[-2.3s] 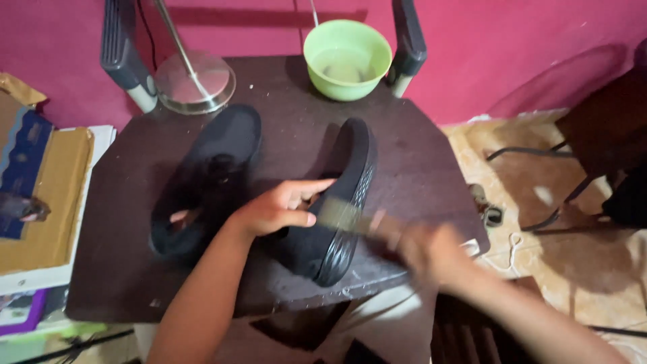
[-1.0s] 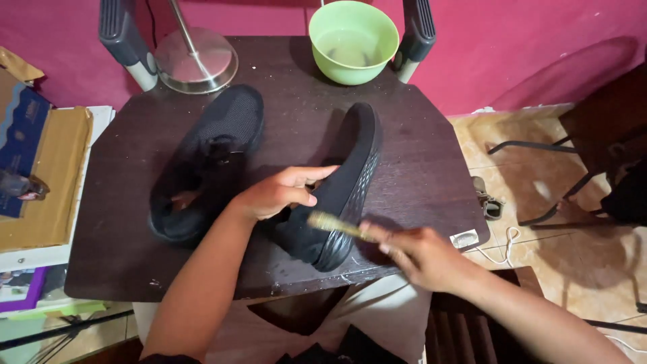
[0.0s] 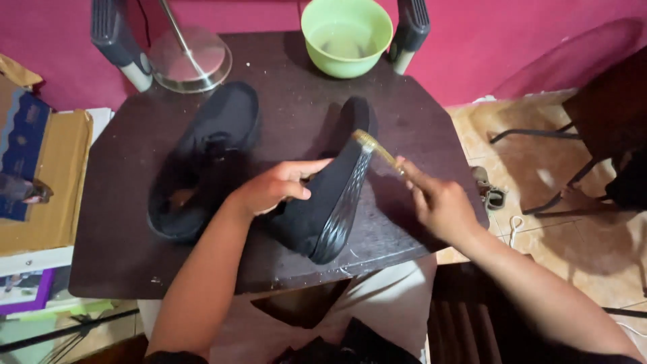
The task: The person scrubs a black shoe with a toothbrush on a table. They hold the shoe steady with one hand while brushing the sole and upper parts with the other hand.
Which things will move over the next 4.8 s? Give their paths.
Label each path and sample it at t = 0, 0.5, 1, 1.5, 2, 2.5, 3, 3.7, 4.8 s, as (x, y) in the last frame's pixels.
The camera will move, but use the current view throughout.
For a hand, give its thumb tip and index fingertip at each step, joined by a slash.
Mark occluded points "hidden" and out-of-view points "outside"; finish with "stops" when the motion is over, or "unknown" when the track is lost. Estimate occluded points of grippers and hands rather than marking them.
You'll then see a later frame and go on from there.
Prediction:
yellow toothbrush: (389, 160) (379, 178) (354, 226) (361, 214) (390, 168) (384, 179) (359, 223) (356, 238) (356, 227)
left hand: (311, 197)/(339, 156) (311, 201)/(334, 164) (307, 199)/(333, 168) (307, 196)/(329, 163) (310, 197)/(336, 160) (307, 199)/(332, 162) (307, 200)/(331, 164) stops
right hand: (411, 189)/(398, 166) (400, 206)/(388, 202) (376, 252)/(361, 222) (410, 215)/(404, 212) (416, 202)/(407, 190) (409, 207)/(400, 205) (378, 241)/(369, 241) (384, 253)/(365, 243) (383, 249)/(363, 225)

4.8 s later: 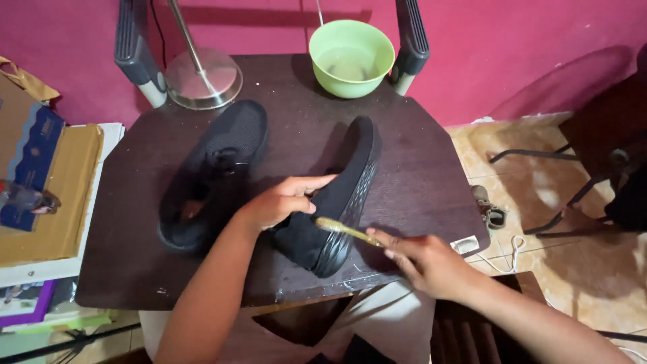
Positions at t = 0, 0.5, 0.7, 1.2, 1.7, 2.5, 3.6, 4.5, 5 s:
yellow toothbrush: (362, 236) (393, 185) (394, 185) (373, 216) (361, 244) (381, 198) (389, 193) (358, 236) (357, 242)
right hand: (389, 258)/(369, 233) (416, 213)/(404, 197) (417, 213)/(408, 202) (404, 254)/(398, 247) (388, 263)/(367, 241) (411, 226)/(413, 226) (411, 225)/(415, 222) (388, 255)/(374, 247) (385, 257)/(371, 253)

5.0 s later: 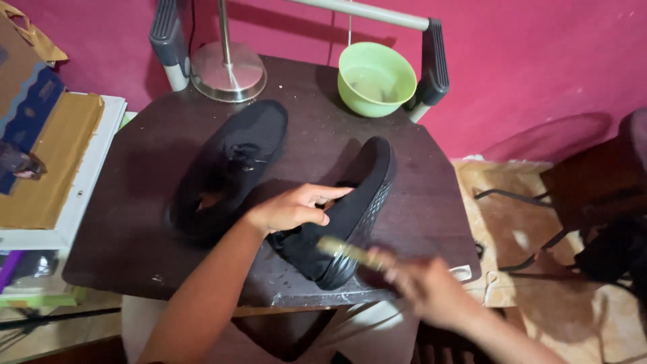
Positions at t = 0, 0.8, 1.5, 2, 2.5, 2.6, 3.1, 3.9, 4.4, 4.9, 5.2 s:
black sneaker: (350, 213) (348, 211) (348, 210) (357, 202) (352, 203) (351, 202) (359, 200) (359, 200) (364, 200) (358, 202) (359, 203)
yellow toothbrush: (364, 258) (442, 202) (373, 251) (395, 225) (409, 204) (386, 243) (385, 241) (390, 228) (395, 214) (408, 205) (412, 206)
left hand: (325, 222)/(351, 189) (326, 226)/(333, 204) (322, 232)/(269, 176) (335, 226)/(287, 158) (322, 221)/(283, 165) (320, 219)/(289, 166) (338, 221)/(311, 149) (316, 220)/(311, 161) (311, 199)/(318, 157) (323, 201)/(326, 168) (331, 214)/(337, 180)
right hand: (390, 277)/(376, 271) (455, 224)/(445, 209) (395, 269)/(375, 245) (422, 252)/(404, 234) (431, 230)/(417, 218) (408, 262)/(389, 250) (412, 268)/(403, 266) (411, 245)/(399, 240) (421, 237)/(417, 236) (429, 230)/(421, 226) (428, 230)/(416, 223)

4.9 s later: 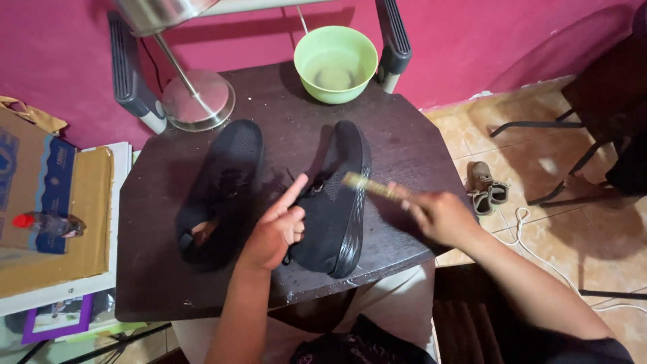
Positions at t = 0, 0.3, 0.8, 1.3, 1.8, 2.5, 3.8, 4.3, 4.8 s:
yellow toothbrush: (384, 190) (386, 192) (368, 207) (359, 225) (364, 251) (375, 241) (398, 175) (391, 178) (389, 172)
left hand: (299, 211)/(298, 176) (310, 219)/(311, 186) (309, 219)/(311, 185) (310, 219)/(308, 175) (306, 219)/(300, 175) (304, 225)/(296, 180) (309, 233)/(295, 182) (312, 233)/(298, 175) (306, 233)/(285, 172)
right hand: (408, 210)/(400, 208) (405, 212)/(394, 207) (393, 228)/(380, 219) (388, 236)/(367, 223) (393, 258)/(372, 251) (400, 252)/(393, 253) (423, 194)/(414, 193) (407, 195)/(398, 187) (411, 189)/(398, 181)

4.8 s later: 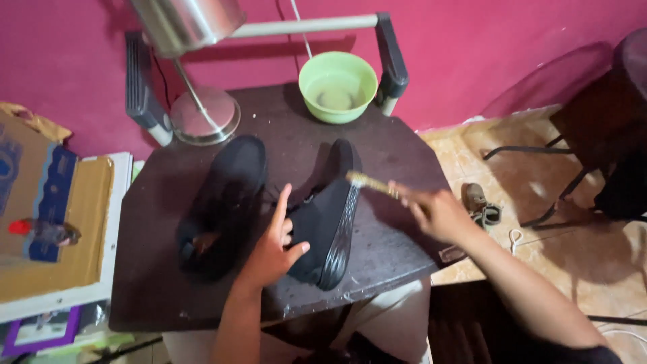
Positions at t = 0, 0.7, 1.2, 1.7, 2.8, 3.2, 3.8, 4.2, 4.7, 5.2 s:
yellow toothbrush: (387, 189) (376, 198) (384, 183) (377, 188) (349, 229) (362, 219) (365, 213) (354, 242) (357, 257) (389, 189)
left hand: (305, 246)/(287, 186) (299, 249)/(276, 187) (303, 249)/(276, 187) (302, 249)/(271, 189) (258, 227)/(272, 185) (249, 226)/(270, 184) (252, 226)/(270, 185) stops
right hand: (408, 206)/(396, 198) (400, 215)/(393, 214) (407, 205)/(398, 201) (402, 211)/(383, 188) (382, 254)/(379, 255) (388, 232)/(376, 226) (393, 236)/(390, 232) (386, 255)/(367, 244) (384, 261)/(364, 257) (418, 204)/(401, 190)

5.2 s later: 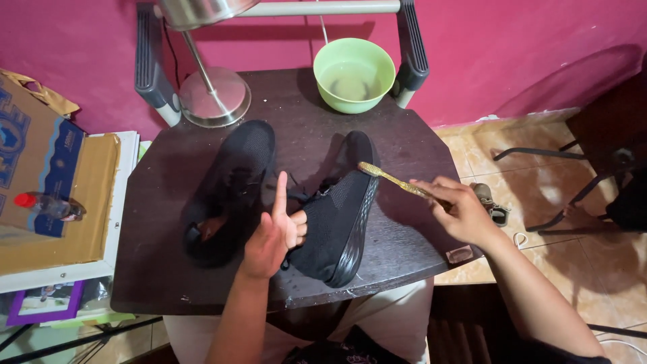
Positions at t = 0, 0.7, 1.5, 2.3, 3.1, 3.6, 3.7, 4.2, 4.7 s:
yellow toothbrush: (402, 185) (412, 183) (393, 181) (372, 221) (361, 237) (360, 230) (375, 216) (377, 233) (365, 237)
left hand: (264, 216)/(282, 174) (273, 216)/(287, 172) (274, 219)/(285, 175) (272, 219)/(289, 174) (275, 218)/(289, 172) (280, 218)/(297, 172) (282, 221)/(297, 173) (286, 222)/(300, 173) (290, 222)/(302, 173)
right hand: (431, 203)/(415, 187) (450, 166)/(442, 172) (419, 151)/(418, 158) (388, 188)/(387, 195) (377, 211)/(377, 216) (378, 200)/(379, 207) (396, 183)/(395, 190) (385, 204)/(386, 209) (373, 210)/(375, 214)

